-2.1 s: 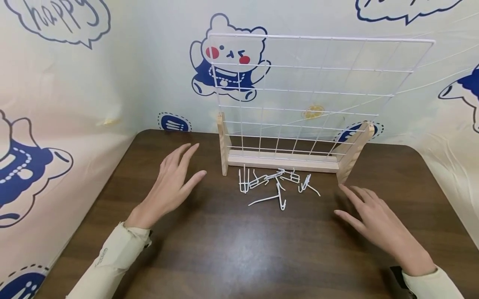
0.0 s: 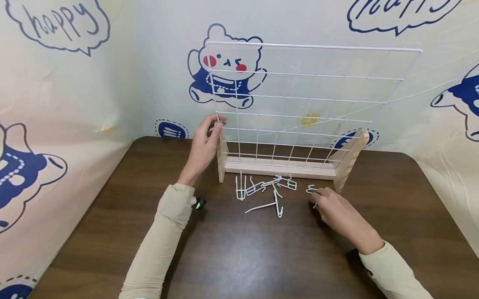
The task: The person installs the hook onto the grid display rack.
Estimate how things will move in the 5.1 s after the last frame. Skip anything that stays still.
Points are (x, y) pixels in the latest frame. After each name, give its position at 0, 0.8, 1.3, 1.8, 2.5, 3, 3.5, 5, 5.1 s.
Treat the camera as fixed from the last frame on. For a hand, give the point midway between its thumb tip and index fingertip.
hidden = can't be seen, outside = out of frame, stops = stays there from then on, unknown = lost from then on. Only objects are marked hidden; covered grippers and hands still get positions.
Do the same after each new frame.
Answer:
white wire hook: (313, 192) (313, 195) (311, 200) (312, 202) (316, 197) (312, 177) (317, 168) (370, 119) (375, 113)
right hand: (310, 203) (310, 197) (306, 198) (308, 194) (311, 188) (314, 180) (322, 171) (369, 121) (373, 115)

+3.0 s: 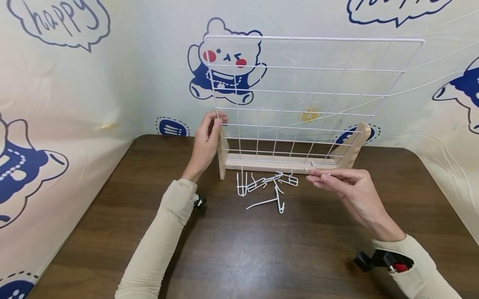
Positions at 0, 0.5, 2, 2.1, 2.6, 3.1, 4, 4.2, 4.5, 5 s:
white wire hook: (313, 171) (318, 161) (371, 110) (376, 105) (394, 82) (397, 73) (382, 87) stops
right hand: (315, 174) (323, 165) (369, 112) (374, 106) (391, 82) (392, 73) (375, 96) (376, 108) (368, 128) (335, 147)

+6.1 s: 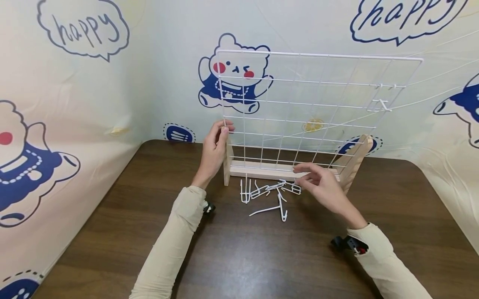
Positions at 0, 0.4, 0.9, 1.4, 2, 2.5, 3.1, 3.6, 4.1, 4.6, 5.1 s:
white wire hook: (292, 188) (293, 187) (294, 189) (295, 189) (298, 189) (300, 188) (303, 185) (304, 182) (308, 170) (312, 158) (314, 147)
right hand: (288, 176) (286, 182) (286, 187) (287, 186) (292, 184) (294, 183) (294, 180) (295, 176) (298, 169) (303, 161) (306, 150)

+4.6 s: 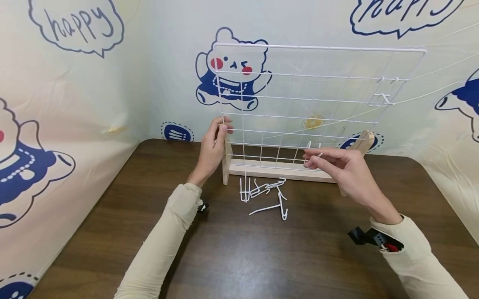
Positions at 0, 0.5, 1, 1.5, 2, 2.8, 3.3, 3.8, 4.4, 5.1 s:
white wire hook: (313, 154) (314, 143) (317, 130) (318, 118) (314, 101) (309, 80) (308, 91) stops
right hand: (303, 157) (306, 146) (309, 135) (308, 124) (301, 107) (293, 88) (290, 101) (295, 110) (291, 141) (266, 176)

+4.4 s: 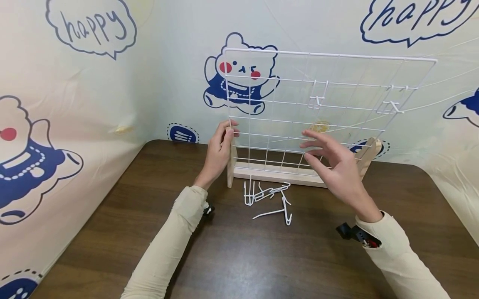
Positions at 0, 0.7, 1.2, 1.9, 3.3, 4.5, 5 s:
white wire hook: (283, 210) (283, 210) (283, 210) (278, 211) (291, 205) (291, 199) (287, 196)
right hand: (299, 146) (272, 180) (263, 197) (263, 210) (278, 202) (279, 193) (279, 193)

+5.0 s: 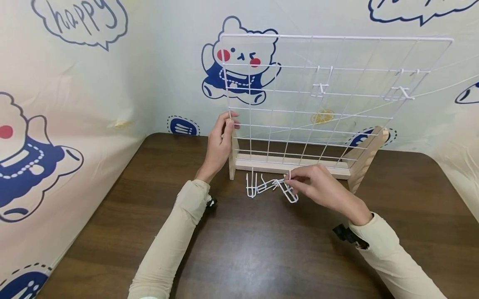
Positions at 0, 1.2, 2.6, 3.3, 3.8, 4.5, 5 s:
white wire hook: (289, 189) (282, 185) (267, 148) (261, 136) (253, 119) (240, 100) (236, 88)
right hand: (281, 186) (268, 177) (256, 152) (251, 140) (240, 128) (226, 113) (219, 103)

